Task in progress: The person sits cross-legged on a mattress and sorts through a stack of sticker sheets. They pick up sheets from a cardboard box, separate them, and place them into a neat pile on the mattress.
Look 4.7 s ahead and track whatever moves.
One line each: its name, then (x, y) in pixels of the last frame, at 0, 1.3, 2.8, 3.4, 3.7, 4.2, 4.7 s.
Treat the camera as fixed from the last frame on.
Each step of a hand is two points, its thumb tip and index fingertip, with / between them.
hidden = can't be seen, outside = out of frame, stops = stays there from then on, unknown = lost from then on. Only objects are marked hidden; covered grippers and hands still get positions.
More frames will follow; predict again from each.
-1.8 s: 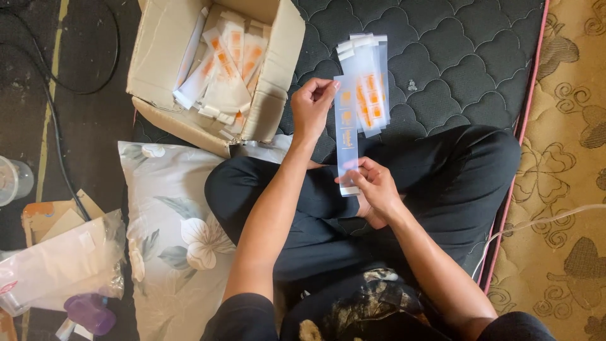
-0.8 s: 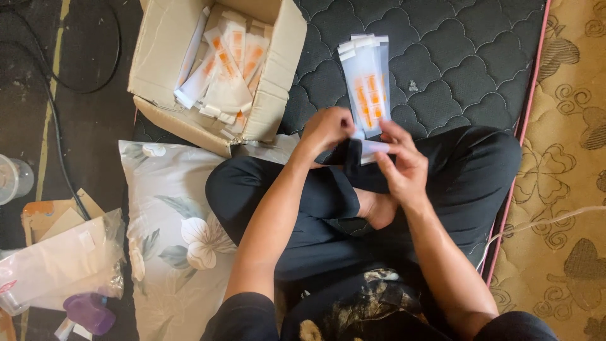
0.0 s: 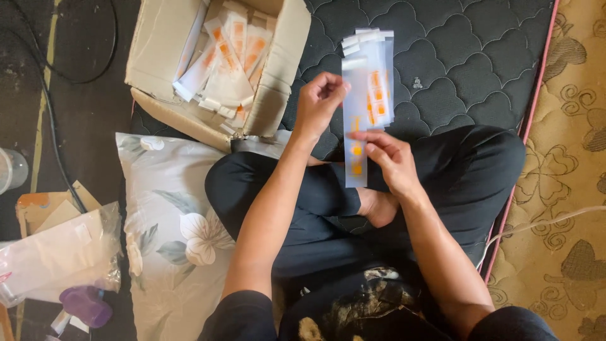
translucent sheet with orange print: (355, 123) (346, 118) (375, 77) (362, 84) stops
translucent sheet with orange print: hidden hidden hidden hidden (229, 41) (231, 33) (343, 96)
left hand: (349, 87)/(347, 87) (339, 82)/(339, 83) (359, 46)/(359, 51) (231, 71)/(220, 73) (228, 67)/(225, 68) (223, 43)/(223, 25) (314, 99)/(313, 97)
right hand: (365, 148)/(354, 138) (363, 178)/(350, 173) (370, 121)/(371, 102) (213, 64)/(205, 46) (245, 62)/(244, 60) (222, 28)/(225, 37) (327, 96)/(327, 85)

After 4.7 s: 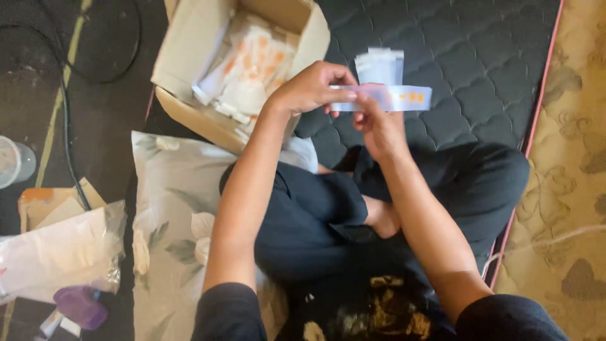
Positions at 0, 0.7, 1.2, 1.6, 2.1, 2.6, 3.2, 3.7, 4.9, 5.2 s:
translucent sheet with orange print: (381, 98) (390, 134) (391, 136) (389, 135) (387, 136) (403, 155) (393, 143) (377, 145) (378, 146) (383, 130)
left hand: (354, 98)/(352, 97) (345, 129)/(347, 118) (347, 129)/(349, 126) (346, 130)/(347, 125) (343, 127)/(344, 122) (361, 166)/(355, 159) (394, 97)/(390, 105) (380, 96)/(377, 100) (377, 98)/(375, 102) (362, 93)/(365, 89)
right hand: (364, 97)/(363, 88) (444, 136)/(446, 135) (447, 136)/(449, 138) (442, 136)/(444, 137) (434, 145)/(437, 141) (442, 133)/(446, 128) (390, 148)/(401, 129) (367, 183)/(367, 174) (373, 184)/(371, 175) (398, 174)/(399, 169)

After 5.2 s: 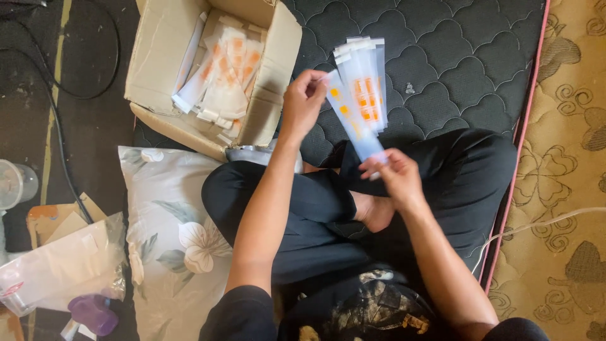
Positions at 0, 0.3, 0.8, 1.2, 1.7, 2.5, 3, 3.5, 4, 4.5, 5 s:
translucent sheet with orange print: (352, 120) (388, 109) (380, 125) (378, 113) (382, 115) (382, 116) (406, 118) (356, 148) (343, 138) (355, 113) (343, 117)
left hand: (326, 85)/(329, 80) (333, 107)/(332, 104) (335, 123)/(333, 122) (320, 116)/(317, 116) (321, 115)/(321, 117) (320, 114)/(321, 119) (346, 146)/(343, 142) (352, 125)/(351, 122) (330, 100)/(330, 101) (347, 69)/(346, 69) (335, 74)/(335, 75)
right hand: (373, 163)/(374, 158) (434, 123)/(423, 127) (369, 122)/(376, 123) (417, 113)/(420, 115) (421, 115)/(424, 115) (423, 114)/(425, 115) (443, 105)/(444, 103) (357, 129)/(359, 132) (340, 170)/(339, 167) (350, 174)/(345, 167) (342, 178)/(334, 168)

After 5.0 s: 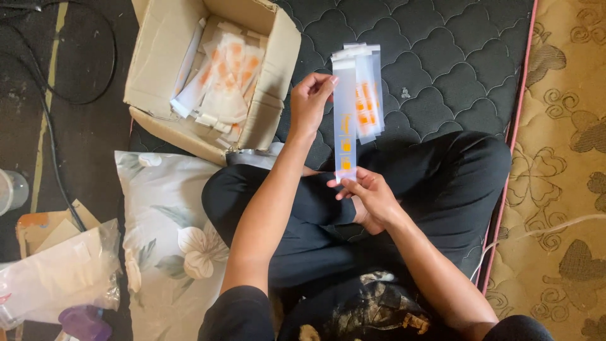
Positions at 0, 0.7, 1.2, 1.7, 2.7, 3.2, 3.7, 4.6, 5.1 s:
translucent sheet with orange print: (345, 121) (345, 123) (345, 125) (380, 126) (359, 142) (343, 138) (342, 139) (342, 138) (411, 66)
left hand: (337, 79)/(337, 81) (337, 80)/(337, 81) (332, 84)/(331, 85) (359, 115)/(351, 118) (354, 105)/(355, 103) (343, 86)/(342, 84) (342, 83)/(341, 83) (343, 85)/(341, 84) (326, 88)/(328, 84)
right hand: (344, 182)/(336, 172) (345, 184)/(336, 173) (347, 183)/(339, 171) (395, 135)/(395, 127) (360, 133)/(352, 126) (343, 185)/(336, 185) (342, 185)/(334, 182) (341, 187)/(333, 184) (418, 143)/(425, 137)

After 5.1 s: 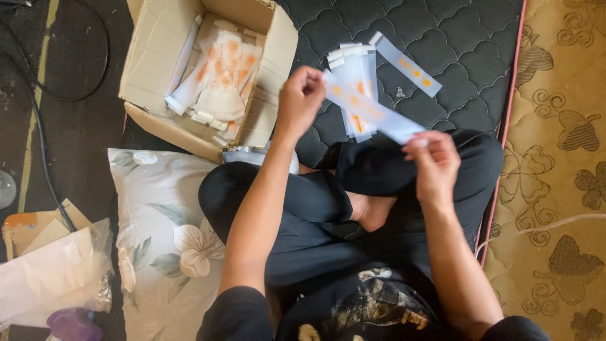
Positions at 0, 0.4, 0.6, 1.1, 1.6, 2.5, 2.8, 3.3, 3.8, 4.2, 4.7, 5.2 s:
translucent sheet with orange print: (373, 111) (401, 134) (400, 133) (379, 105) (378, 104) (391, 104) (384, 123) (353, 118) (342, 135) (339, 135) stops
left hand: (323, 85)/(325, 82) (352, 127)/(350, 122) (349, 127)/(351, 125) (311, 103)/(311, 105) (312, 103)/(309, 103) (327, 114)/(326, 110) (338, 155)/(342, 150) (345, 117)/(345, 116) (334, 103)/(332, 103) stops
right hand: (414, 140)/(421, 134) (391, 140)/(382, 141) (368, 121)/(366, 117) (407, 101)/(404, 91) (412, 101)/(410, 94) (422, 102)/(423, 98) (394, 110)/(395, 105) (348, 132)/(359, 102) (337, 171)/(337, 154) (330, 190)/(327, 174) stops

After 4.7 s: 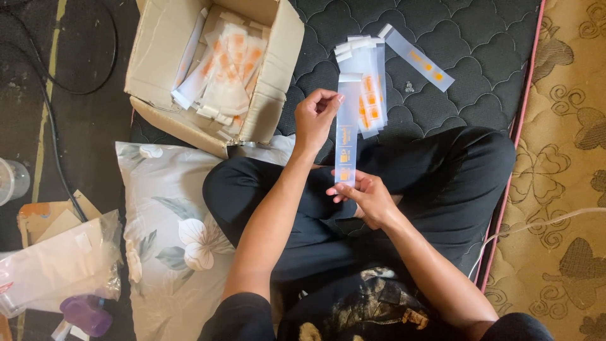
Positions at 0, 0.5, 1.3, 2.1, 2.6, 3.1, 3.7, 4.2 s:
translucent sheet with orange print: (347, 131) (346, 131) (384, 112) (375, 104) (375, 98) (377, 96) (405, 86) (375, 90)
left hand: (342, 99)/(340, 97) (340, 98)/(340, 96) (351, 114)/(347, 110) (331, 110)/(328, 106) (328, 107)/(329, 96) (320, 101)/(323, 89) (329, 108)/(337, 99) (321, 103)/(332, 97)
right hand: (334, 187)/(332, 170) (336, 187)/(332, 173) (388, 122)/(390, 123) (425, 106)/(429, 109) (433, 99)/(434, 99) (444, 98)/(445, 91) (473, 71)/(472, 66) (424, 83)/(422, 82)

